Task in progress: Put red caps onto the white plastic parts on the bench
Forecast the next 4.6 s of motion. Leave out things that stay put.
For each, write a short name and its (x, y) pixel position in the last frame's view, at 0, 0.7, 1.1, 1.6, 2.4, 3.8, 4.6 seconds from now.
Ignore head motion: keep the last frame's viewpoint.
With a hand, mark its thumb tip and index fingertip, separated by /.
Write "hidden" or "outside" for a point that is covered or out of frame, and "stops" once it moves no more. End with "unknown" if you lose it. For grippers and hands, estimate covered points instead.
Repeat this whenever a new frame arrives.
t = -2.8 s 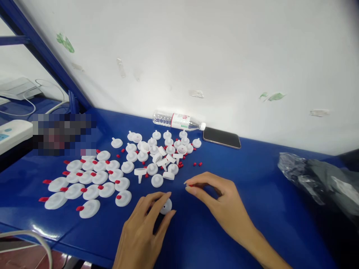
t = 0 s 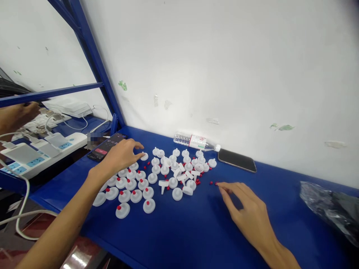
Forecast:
white plastic nozzle part: (144, 156) (215, 204) (210, 210) (207, 211) (176, 179) hidden hidden
white plastic nozzle part: (188, 191) (188, 191) (188, 191) (188, 191) (188, 191) (188, 191) (187, 210)
left hand: (143, 153)/(142, 150) (176, 176)/(176, 173) (149, 164)/(144, 163) (188, 190)/(192, 192) (172, 174)/(173, 170) (150, 161)/(148, 161) (148, 157)/(147, 159)
right hand: (223, 191)/(218, 186) (209, 210)/(206, 196) (206, 213)/(202, 196) (203, 214)/(202, 200) (207, 212)/(206, 186) (219, 198)/(210, 190) (196, 208)/(190, 197)

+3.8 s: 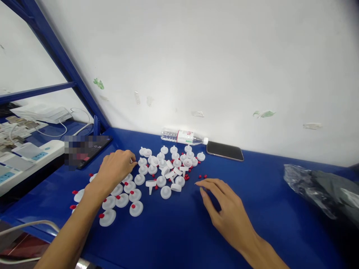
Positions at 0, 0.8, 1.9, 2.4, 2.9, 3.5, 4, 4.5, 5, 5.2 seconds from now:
white plastic nozzle part: (176, 188) (177, 208) hidden (138, 216) stops
white plastic nozzle part: (180, 181) (180, 181) (180, 181) (180, 181) (176, 204) (184, 213) (180, 217) (181, 217) (185, 205) (185, 202)
small red cap: (205, 176) (205, 176) (205, 176) (205, 176) (205, 176) (201, 177) (197, 177) (184, 206) (186, 204) (187, 201)
right hand: (205, 192)/(196, 185) (184, 205)/(178, 194) (193, 205)/(184, 201) (188, 196)/(183, 186) (176, 203)/(175, 205) (206, 172)/(206, 170) (198, 178)/(200, 181) (179, 209)/(179, 206) (184, 206)/(180, 205) (184, 202)/(182, 203)

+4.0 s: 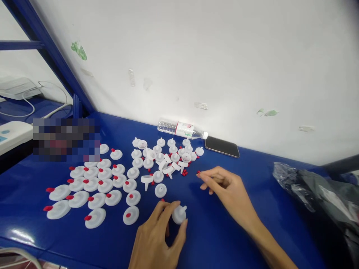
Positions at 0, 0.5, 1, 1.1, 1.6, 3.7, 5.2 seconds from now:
white plastic nozzle part: (179, 214) (178, 216) (184, 203) (184, 200) (181, 206) stops
small red cap: (199, 174) (184, 206) (185, 202) (186, 199) (183, 205) stops
small red cap: (163, 200) (163, 200) (163, 200) (163, 200) (165, 200) (172, 218) hidden
white plastic nozzle part: (160, 191) (160, 191) (160, 191) (160, 191) (160, 191) (160, 191) (183, 200)
small red cap: (199, 172) (199, 172) (199, 172) (199, 172) (199, 172) (199, 172) (192, 201)
left hand: (181, 219)/(182, 204) (184, 219)/(185, 206) (183, 221)/(179, 203) (170, 219)/(174, 208) (164, 206)/(165, 196) (169, 221)/(176, 214) (185, 205)/(189, 193)
right hand: (201, 176)/(201, 178) (181, 209)/(180, 206) (184, 204)/(181, 204) (185, 200)/(182, 201) (199, 180)/(193, 180) (213, 173)/(208, 181) (194, 203)/(192, 201)

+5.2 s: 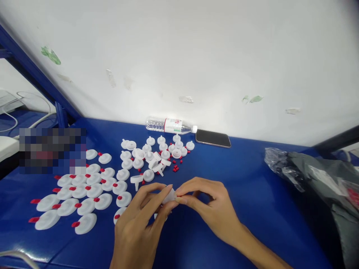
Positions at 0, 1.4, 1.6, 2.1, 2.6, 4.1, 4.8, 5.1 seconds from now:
small red cap: (177, 196) (174, 188) stops
white plastic nozzle part: (137, 180) (137, 180) (137, 179) (141, 181) (162, 224) (182, 193) (187, 180) (187, 180)
small red cap: hidden hidden hidden (176, 169) hidden (186, 192) (190, 176) (190, 176)
left hand: (170, 201)/(173, 189) (129, 214)/(138, 201) (132, 180)/(141, 172) (136, 188)/(137, 184) (165, 235)/(163, 215) (164, 223)/(164, 199) (141, 173)/(148, 172) (208, 208)/(217, 206)
right hand: (178, 197)/(176, 196) (170, 192)/(169, 187) (182, 174)/(180, 173) (181, 171)/(177, 168) (183, 174)/(182, 176) (184, 192)/(182, 196) (195, 166)/(194, 168) (199, 167)/(197, 164)

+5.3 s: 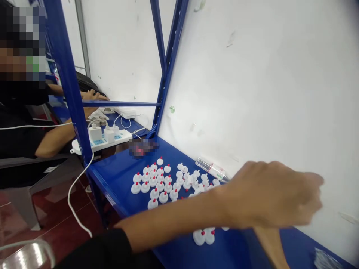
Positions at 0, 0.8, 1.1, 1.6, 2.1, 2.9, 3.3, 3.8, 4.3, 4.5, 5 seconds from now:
white plastic nozzle part: (227, 195) (227, 195) (227, 195) (232, 193) (210, 186) (212, 190) (193, 177) (175, 165) (175, 164) (175, 165) (183, 164)
small red cap: hidden hidden hidden (201, 181) (218, 175) hidden hidden hidden hidden hidden (180, 161)
left hand: (308, 198)/(300, 203) (182, 195)/(184, 193) (182, 191)/(186, 193) (194, 180)/(196, 186) (215, 176)/(219, 181) (213, 186)/(214, 191) unknown

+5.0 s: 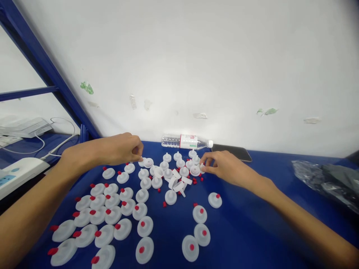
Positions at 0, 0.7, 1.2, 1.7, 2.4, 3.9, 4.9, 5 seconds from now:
white plastic nozzle part: (203, 168) (200, 161) (199, 167) (194, 174) (185, 185) (191, 176) (220, 179) (219, 181)
small red cap: (164, 204) hidden hidden (161, 191) (181, 171) (185, 165) (217, 174) (221, 176)
left hand: (141, 160)/(135, 162) (161, 205)/(158, 205) (164, 202)/(160, 206) (157, 187)/(154, 198) (185, 176)/(194, 176) (192, 175)/(202, 166) (178, 160)/(180, 162) (177, 160)/(179, 163)
right hand: (202, 167)/(202, 167) (202, 156)/(205, 160) (198, 161)/(202, 166) (190, 170)/(195, 172) (180, 182)/(184, 184) (183, 175)/(183, 179) (219, 171)/(217, 167) (223, 168)/(217, 169)

